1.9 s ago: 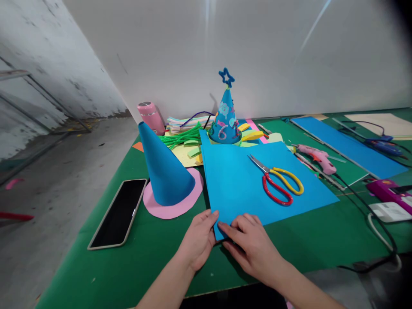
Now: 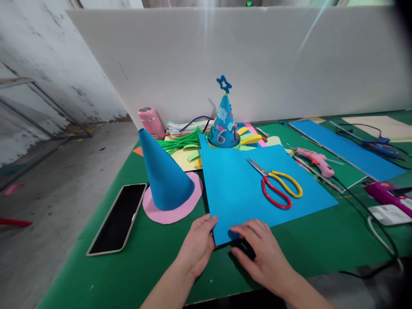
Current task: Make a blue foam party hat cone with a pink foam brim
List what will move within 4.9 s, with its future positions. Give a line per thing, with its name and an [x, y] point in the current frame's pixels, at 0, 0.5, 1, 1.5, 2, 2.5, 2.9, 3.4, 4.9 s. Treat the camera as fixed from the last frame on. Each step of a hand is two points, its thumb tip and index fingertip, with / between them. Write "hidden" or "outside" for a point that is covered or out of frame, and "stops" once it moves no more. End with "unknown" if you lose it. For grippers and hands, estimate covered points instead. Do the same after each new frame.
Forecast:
scissors with red and yellow handles: [274, 183] [274, 183] [274, 183] [274, 183] [274, 183] [274, 183] [274, 183] [272, 183] [239, 177]
left hand: [221, 213]/[227, 216] [220, 213]/[226, 216] [218, 211]/[225, 214] [218, 212]/[223, 217] [219, 215]/[219, 223] [219, 215]/[221, 225] [219, 215]/[220, 227] [219, 216]/[222, 227] [225, 219]/[225, 233]
right hand: [236, 247]/[230, 232] [227, 233]/[219, 214] [211, 199]/[205, 183] [210, 198]/[202, 183] [209, 197]/[201, 184] unknown

